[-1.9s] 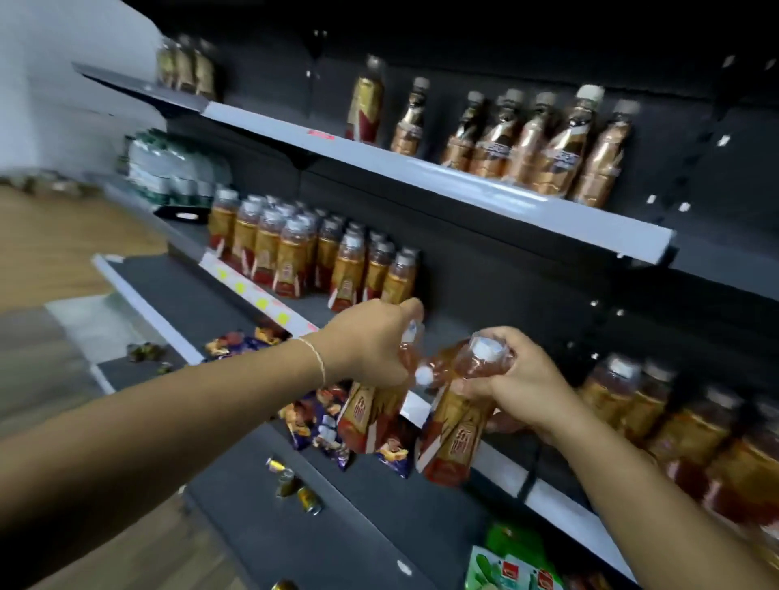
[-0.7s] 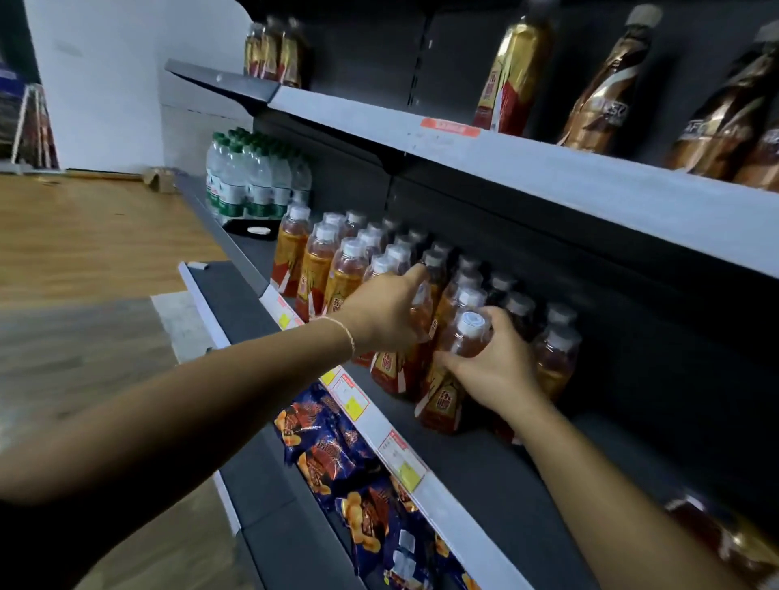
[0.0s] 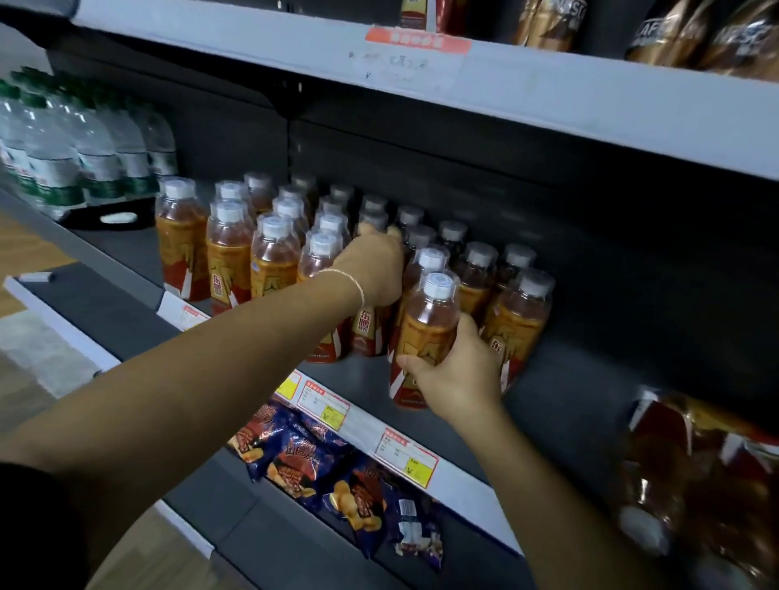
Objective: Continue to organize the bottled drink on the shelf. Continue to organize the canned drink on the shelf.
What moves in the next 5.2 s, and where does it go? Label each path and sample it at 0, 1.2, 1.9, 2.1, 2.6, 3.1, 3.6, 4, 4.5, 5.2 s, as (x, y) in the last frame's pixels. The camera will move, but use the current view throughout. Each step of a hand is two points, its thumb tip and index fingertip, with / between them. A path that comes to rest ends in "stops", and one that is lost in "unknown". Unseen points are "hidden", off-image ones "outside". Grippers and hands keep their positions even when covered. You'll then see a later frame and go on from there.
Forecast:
amber drink bottle with gold and red label: (424, 341) (364, 322) stops
amber drink bottle with gold and red label: outside outside outside outside outside outside outside outside outside (419, 351)
amber drink bottle with gold and red label: hidden hidden hidden hidden outside outside outside outside outside (509, 366)
left hand: (381, 272)/(387, 248) (395, 278)/(365, 243) (485, 340)/(481, 285) (606, 415)/(607, 366) outside outside outside outside outside (459, 329)/(462, 249)
right hand: (400, 354)/(443, 314) (342, 339)/(385, 332) (499, 390)/(511, 373) (654, 453)/(666, 434) outside outside outside outside outside (500, 362)/(533, 269)

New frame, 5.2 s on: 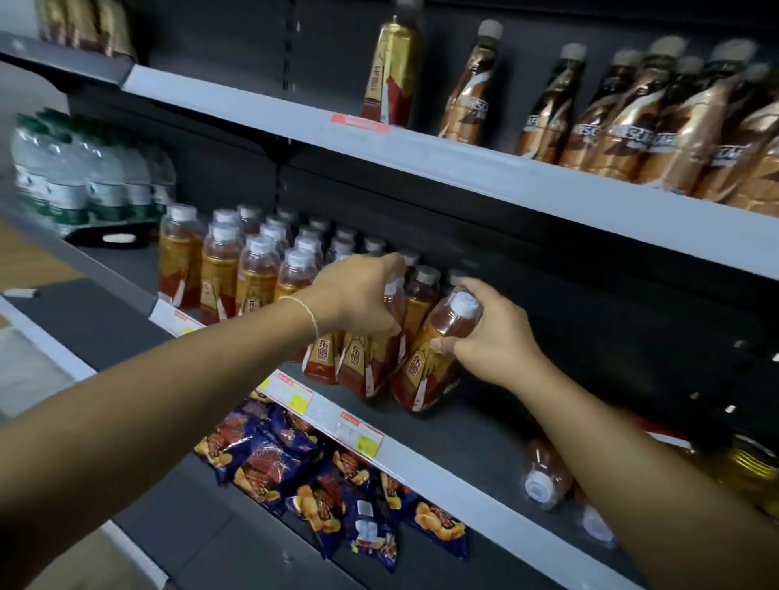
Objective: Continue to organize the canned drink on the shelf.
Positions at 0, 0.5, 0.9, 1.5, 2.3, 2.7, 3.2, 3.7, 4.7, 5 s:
amber drink bottle with gold and red label: (370, 339) (370, 345) (378, 353) (387, 356) hidden hidden hidden hidden (420, 317) (420, 317)
amber drink bottle with gold and red label: (436, 350) (405, 339) (417, 340) (422, 353) hidden hidden hidden hidden hidden hidden
amber drink bottle with gold and red label: hidden hidden hidden hidden outside outside outside outside (506, 353) (492, 357)
amber drink bottle with gold and red label: hidden hidden hidden hidden outside outside outside outside (541, 359) (531, 360)
left hand: (399, 320)/(403, 262) (381, 329)/(384, 284) (387, 336)/(409, 279) (431, 323)/(426, 284) outside outside outside outside (526, 341)/(520, 315) (523, 334)/(523, 320)
right hand: (429, 347)/(456, 279) (396, 335)/(412, 279) (413, 327)/(433, 278) (443, 344)/(445, 303) outside outside outside outside (532, 348)/(560, 310) (525, 337)/(548, 304)

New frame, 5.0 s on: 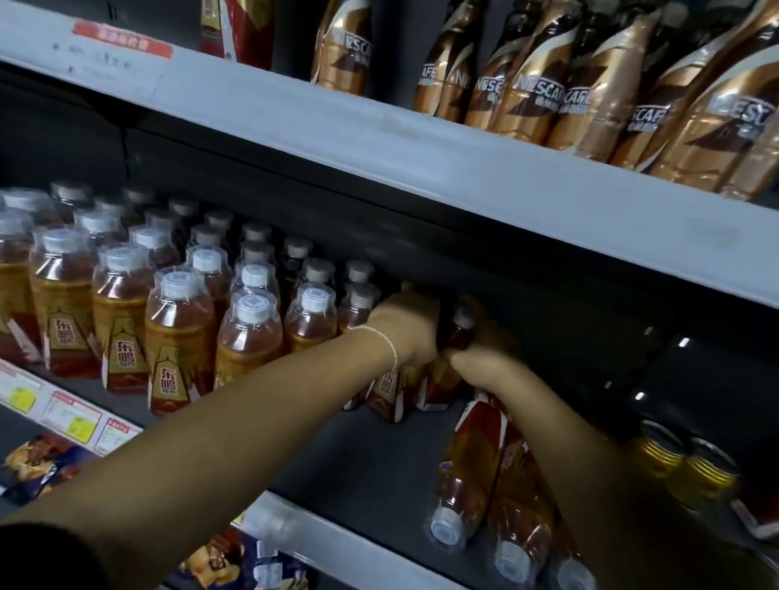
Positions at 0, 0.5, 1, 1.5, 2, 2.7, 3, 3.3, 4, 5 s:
amber drink bottle with gold and red label: (394, 369) (402, 349) (394, 343) (397, 350) (405, 327) stops
amber drink bottle with gold and red label: hidden hidden hidden hidden hidden outside outside outside outside (264, 409)
amber drink bottle with gold and red label: hidden hidden hidden hidden hidden outside outside outside outside (349, 421)
left hand: (431, 336)/(432, 318) (429, 320)/(434, 307) (419, 288)/(415, 292) (407, 313)/(412, 305) (519, 333)/(506, 309) outside outside outside outside (284, 387)/(286, 286)
right hand: (437, 337)/(462, 295) (450, 354)/(468, 304) (421, 328)/(445, 288) (430, 334)/(465, 295) (573, 387)/(584, 353) outside outside outside outside (330, 411)/(359, 328)

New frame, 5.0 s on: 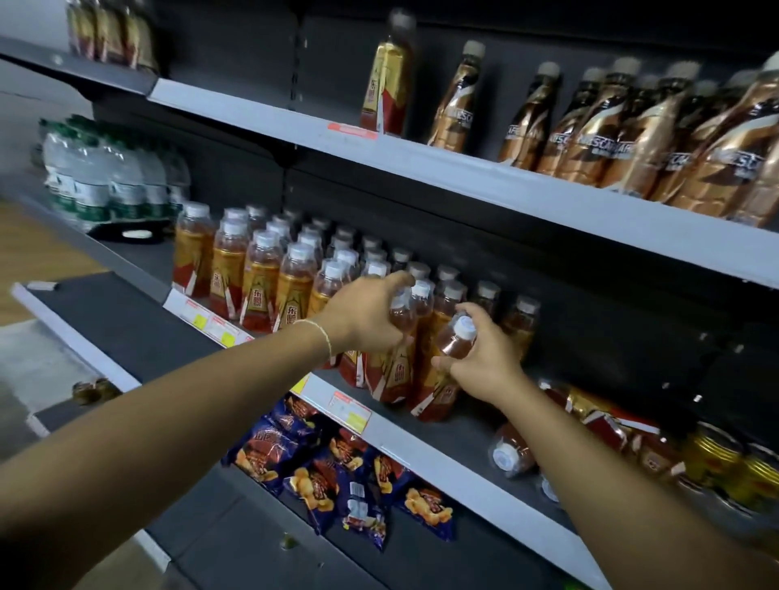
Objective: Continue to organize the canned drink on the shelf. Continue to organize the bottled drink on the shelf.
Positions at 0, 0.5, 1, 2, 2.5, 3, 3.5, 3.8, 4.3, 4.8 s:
amber drink bottle with gold and red label: (443, 369) (437, 353) (437, 352) hidden hidden hidden hidden hidden (435, 326) (435, 326)
amber drink bottle with gold and red label: outside outside outside outside outside outside outside outside (669, 386) (514, 351)
amber drink bottle with gold and red label: outside outside outside outside outside outside outside outside (738, 400) (548, 353)
left hand: (407, 333)/(411, 270) (410, 338)/(422, 297) (408, 347)/(423, 301) outside outside outside outside outside (671, 349)/(640, 323) (519, 332)/(517, 296)
right hand: (431, 359)/(453, 306) (425, 345)/(444, 292) (431, 345)/(460, 286) outside outside outside outside outside (732, 395)/(760, 366) (544, 344)/(557, 312)

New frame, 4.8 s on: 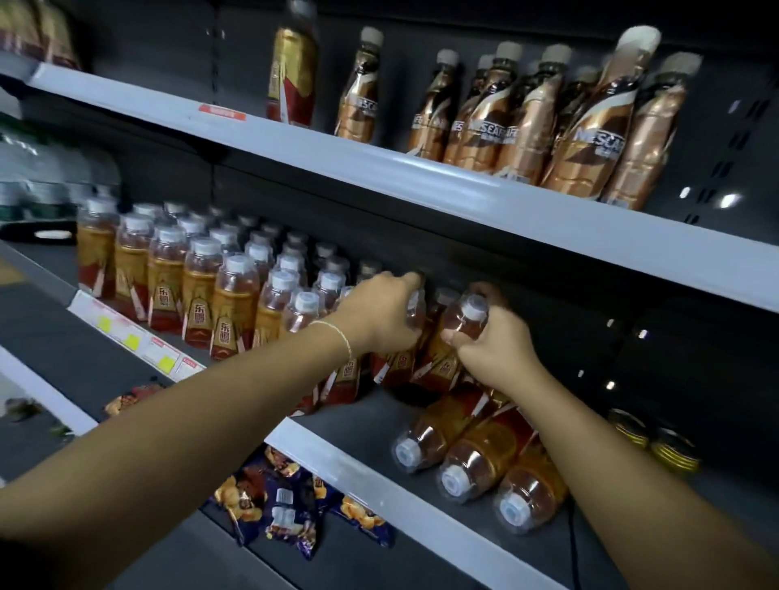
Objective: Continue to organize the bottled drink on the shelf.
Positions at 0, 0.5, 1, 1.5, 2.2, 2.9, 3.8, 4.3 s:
amber drink bottle with gold and red label: (399, 341) (390, 343) (391, 346) (416, 357) hidden hidden (450, 375) hidden
amber drink bottle with gold and red label: (450, 343) (431, 356) (430, 355) (443, 355) stops
amber drink bottle with gold and red label: outside outside outside outside outside outside (708, 434) (431, 399)
left hand: (415, 322)/(416, 286) (409, 322)/(416, 309) (407, 329)/(420, 289) (418, 328)/(420, 319) outside outside (666, 479)/(637, 436) (423, 439)/(395, 403)
right hand: (444, 334)/(458, 301) (427, 347)/(437, 328) (428, 339)/(459, 303) (468, 352)/(491, 319) outside outside (698, 418)/(748, 385) (421, 370)/(466, 318)

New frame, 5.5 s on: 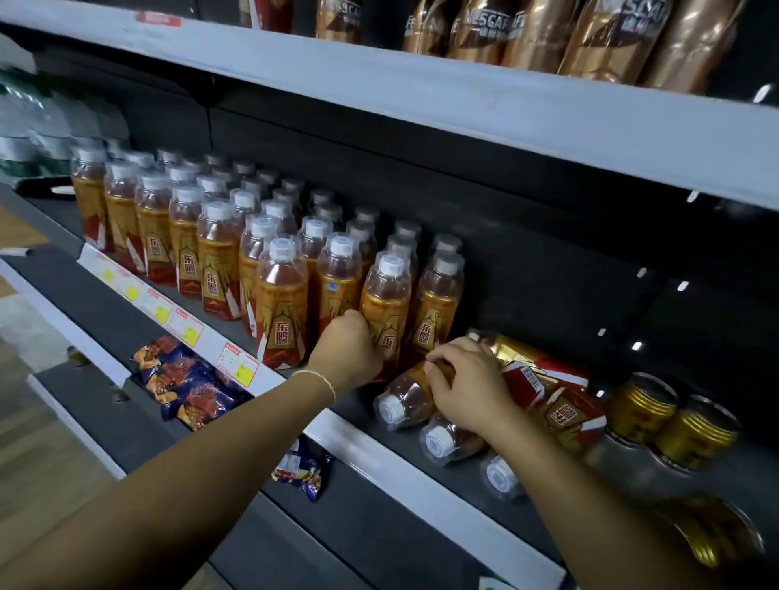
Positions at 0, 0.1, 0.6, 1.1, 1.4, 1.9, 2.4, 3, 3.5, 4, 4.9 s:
amber drink bottle with gold and red label: (416, 392) (416, 392) (421, 379) (426, 364) (446, 355) (377, 358) (329, 333) (342, 332) (329, 319) stops
amber drink bottle with gold and red label: (477, 416) (477, 416) (477, 416) (477, 416) (477, 416) (477, 416) (477, 416) (477, 416) (485, 418) (444, 362) (432, 356)
left hand: (384, 348)/(358, 331) (386, 349)/(359, 349) (415, 402)/(399, 377) (417, 362)/(392, 338) (449, 324)/(426, 296) (413, 297)/(357, 303) (360, 290)/(324, 243) (402, 293)/(391, 276) (473, 455)/(458, 404) (448, 336)/(415, 336) (459, 312)/(452, 283)
right hand: (429, 365)/(428, 359) (430, 367)/(428, 362) (447, 369)/(438, 362) (445, 386)/(450, 336) (428, 387)/(454, 345) (352, 386)/(388, 358) (308, 358)/(353, 353) (402, 344)/(402, 337) (497, 388)/(488, 371) (437, 406)/(445, 341) (417, 387)/(432, 355)

